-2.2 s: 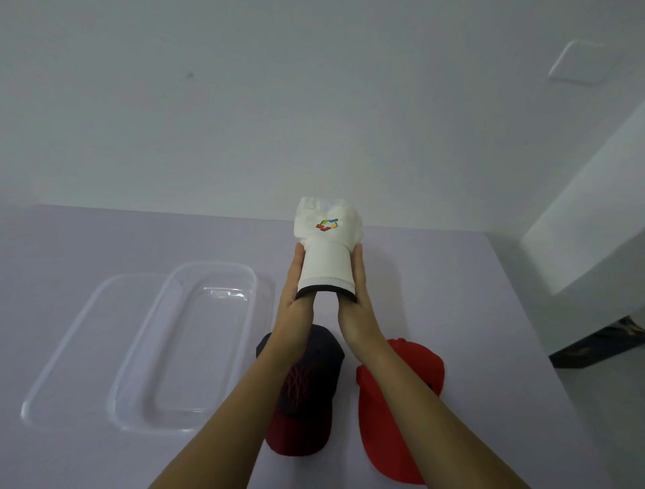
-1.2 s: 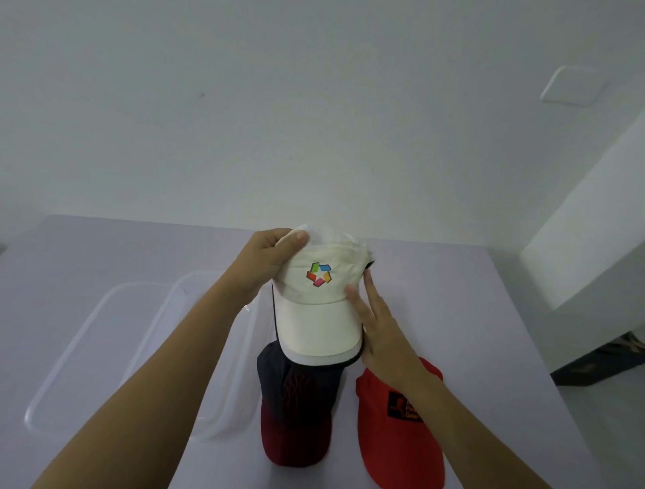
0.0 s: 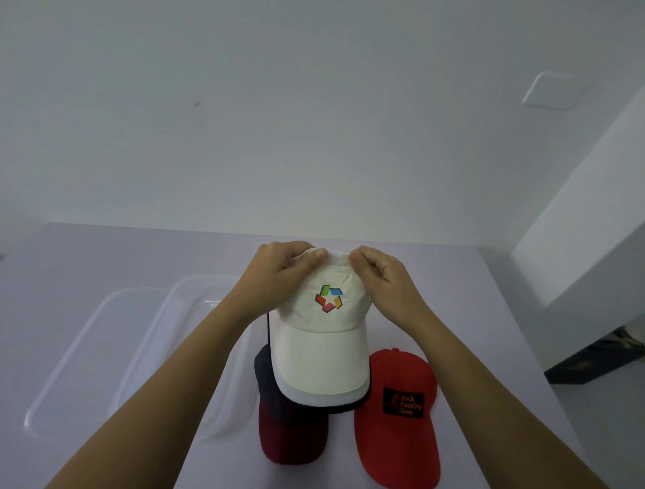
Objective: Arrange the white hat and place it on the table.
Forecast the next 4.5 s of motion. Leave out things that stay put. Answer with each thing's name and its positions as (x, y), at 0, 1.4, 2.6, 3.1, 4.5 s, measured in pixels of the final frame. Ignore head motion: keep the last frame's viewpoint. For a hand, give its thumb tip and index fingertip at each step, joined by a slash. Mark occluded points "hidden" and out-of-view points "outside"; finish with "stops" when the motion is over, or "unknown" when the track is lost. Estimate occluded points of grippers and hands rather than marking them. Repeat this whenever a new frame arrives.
white cap with colorful logo: (322, 325) (337, 299) (318, 322) (313, 329) (311, 339)
left hand: (323, 247)/(320, 269) (311, 290)/(313, 291) (298, 264)/(300, 276) (312, 264)/(311, 277) (334, 270)/(310, 287)
right hand: (352, 250)/(345, 269) (354, 313)/(333, 297) (336, 331)/(327, 314) (329, 336)/(321, 317) (315, 344)/(315, 321)

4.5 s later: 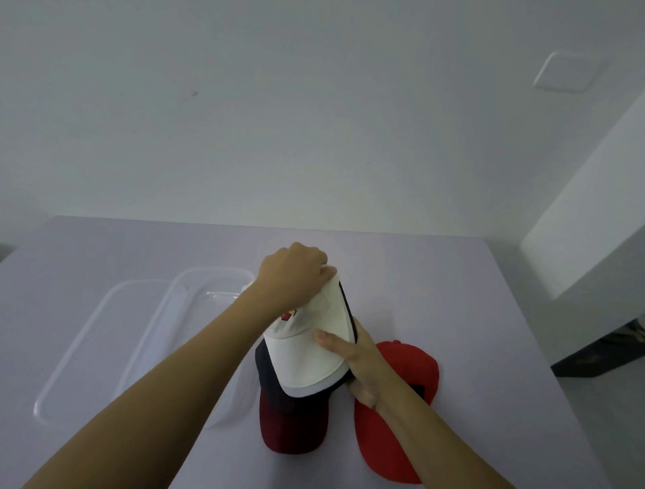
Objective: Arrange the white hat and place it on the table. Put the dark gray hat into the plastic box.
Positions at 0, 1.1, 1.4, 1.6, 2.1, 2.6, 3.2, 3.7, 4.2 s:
white cap with colorful logo: (307, 331) (321, 252) (328, 263) (333, 280) (339, 299) (338, 294) stops
left hand: (330, 261)/(306, 278) (299, 264)/(306, 259) (313, 278)/(314, 274) (319, 290)/(321, 287) (323, 297)/(311, 292) (321, 262)/(323, 263) (321, 257)/(318, 257) (286, 347)/(285, 314) (284, 367)/(291, 341)
right hand: (311, 336)/(312, 312) (337, 262)/(324, 258) (338, 275)/(333, 275) (343, 287)/(341, 288) (350, 305)/(366, 298) (345, 263)/(344, 262) (352, 262)/(355, 263) (318, 346)/(321, 327) (305, 376)/(312, 339)

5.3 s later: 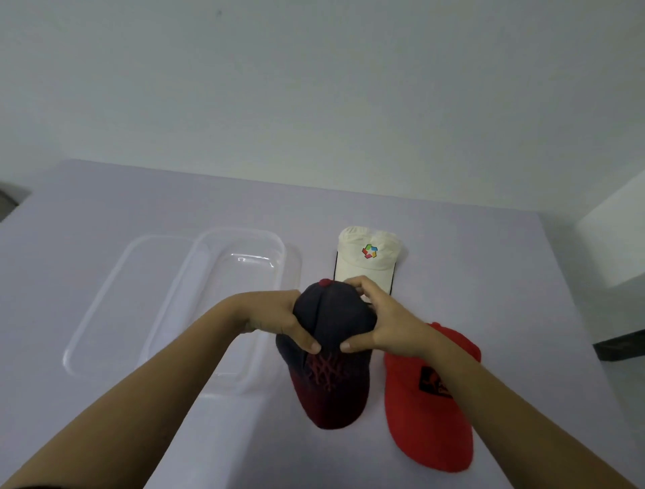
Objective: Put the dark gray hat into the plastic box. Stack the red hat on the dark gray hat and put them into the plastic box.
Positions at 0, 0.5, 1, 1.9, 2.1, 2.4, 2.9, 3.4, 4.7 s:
dark gray cap with maroon brim: (328, 355) (208, 305) (216, 327) (222, 328) stops
red cap with black patch: (425, 398) (425, 398) (425, 398) (425, 398) (425, 398) (425, 398) (436, 391) (427, 398) (180, 195)
left hand: (316, 353)/(333, 330) (187, 310)/(219, 281) (200, 322)/(226, 307) (227, 300)/(235, 260) (258, 260)/(256, 233) (336, 273)/(335, 255) (429, 368)/(424, 353) (415, 375)/(424, 347) (166, 195)/(187, 178)
right hand: (338, 351)/(335, 290) (198, 310)/(217, 241) (248, 342)/(274, 324) (255, 338)/(276, 323) (284, 321)/(302, 308) (366, 313)/(378, 295) (450, 370)/(462, 350) (428, 368)/(431, 339) (202, 301)/(252, 259)

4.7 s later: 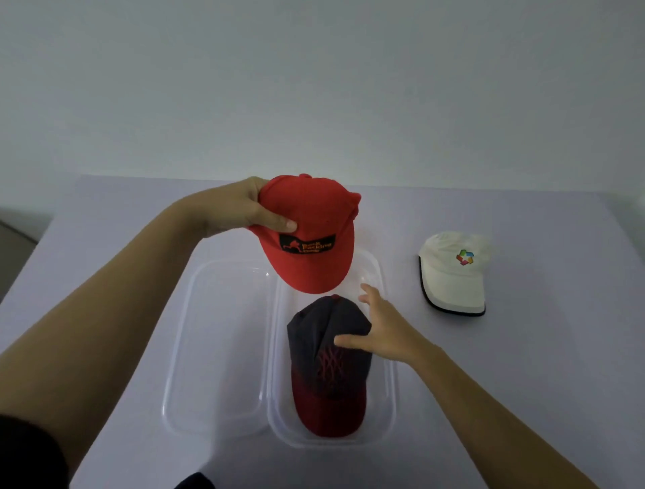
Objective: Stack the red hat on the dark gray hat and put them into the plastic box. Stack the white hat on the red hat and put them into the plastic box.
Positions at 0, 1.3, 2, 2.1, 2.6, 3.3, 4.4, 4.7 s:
red cap with black patch: (307, 232) (339, 301) (339, 297) (339, 293) stops
left hand: (295, 235)/(313, 211) (331, 312)/(338, 307) (332, 303)/(328, 298) (328, 290)/(321, 294) (312, 336)/(304, 282) (315, 326)/(306, 290) (466, 260)/(453, 251) (478, 272)/(473, 261)
right hand: (332, 344)/(357, 284) (334, 391)/(344, 307) (342, 361)/(370, 285) (340, 355)/(367, 287) (341, 344)/(363, 284) (344, 342)/(349, 299) (466, 302)/(479, 260) (470, 312)/(493, 264)

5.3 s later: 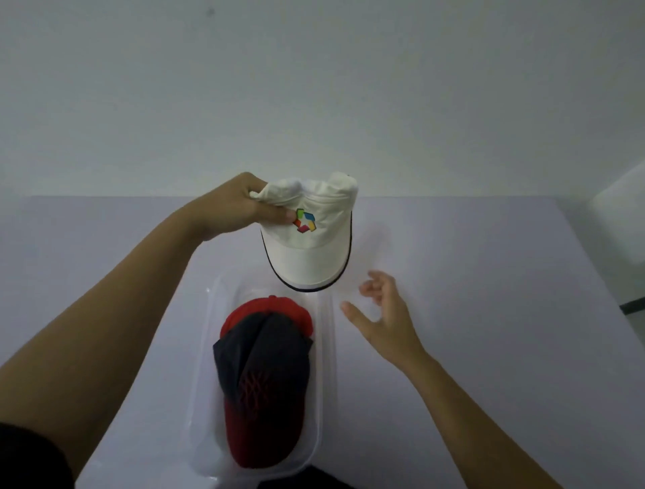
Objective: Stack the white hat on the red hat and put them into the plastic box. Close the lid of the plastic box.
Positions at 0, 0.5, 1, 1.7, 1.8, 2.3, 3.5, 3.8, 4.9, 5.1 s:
white cap with colorful logo: (307, 234) (233, 230) (253, 257) (250, 295) (253, 294) (261, 289) (249, 282) stops
dark gray cap with maroon brim: (262, 385) (262, 385) (248, 396) (250, 389) stops
red cap with black patch: (268, 307) (268, 307) (235, 334) (235, 307) stops
clear plastic lid: (155, 367) (155, 367) (155, 367) (155, 367) (155, 367) (155, 367) (155, 367) (155, 367) (109, 357) (32, 308)
left hand: (294, 221)/(296, 219) (212, 217)/(219, 213) (237, 249)/(236, 248) (236, 299)/(239, 304) (241, 302)/(239, 308) (233, 286)/(227, 288) (240, 306)/(232, 285) (242, 306)/(234, 284) (78, 340)/(46, 329) (4, 295)/outside
right hand: (338, 311)/(362, 273) (260, 353)/(285, 295) (249, 394)/(248, 310) (274, 293)/(274, 267) (277, 290)/(278, 280) (285, 284)/(295, 277) (263, 316)/(281, 287) (267, 313)/(283, 286) (261, 307)/(274, 279) (251, 290)/(261, 263)

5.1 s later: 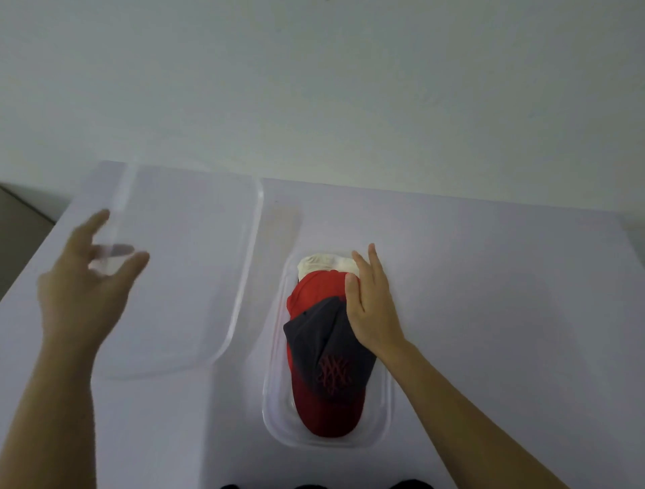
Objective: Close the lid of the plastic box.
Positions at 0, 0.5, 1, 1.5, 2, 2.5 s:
white cap with colorful logo: (324, 264) (324, 264) (324, 264) (324, 264) (337, 267) (369, 176)
dark gray cap with maroon brim: (329, 365) (329, 365) (329, 365) (329, 365) (334, 360) (365, 248)
red cap with black patch: (319, 287) (319, 287) (319, 287) (319, 287) (334, 288) (367, 190)
clear plastic lid: (171, 264) (335, 341) (334, 344) (334, 345) (332, 342) (369, 230)
clear plastic box: (329, 349) (329, 349) (329, 349) (329, 349) (331, 350) (364, 243)
left hand: (149, 250)/(108, 205) (298, 315)/(276, 294) (292, 317)/(280, 293) (293, 318)/(281, 293) (297, 403)/(281, 377) (336, 277)/(322, 265)
right hand: (349, 271)/(354, 247) (379, 326)/(400, 302) (374, 327)/(392, 307) (371, 328)/(393, 309) (362, 416)/(381, 378) (389, 286)/(399, 269)

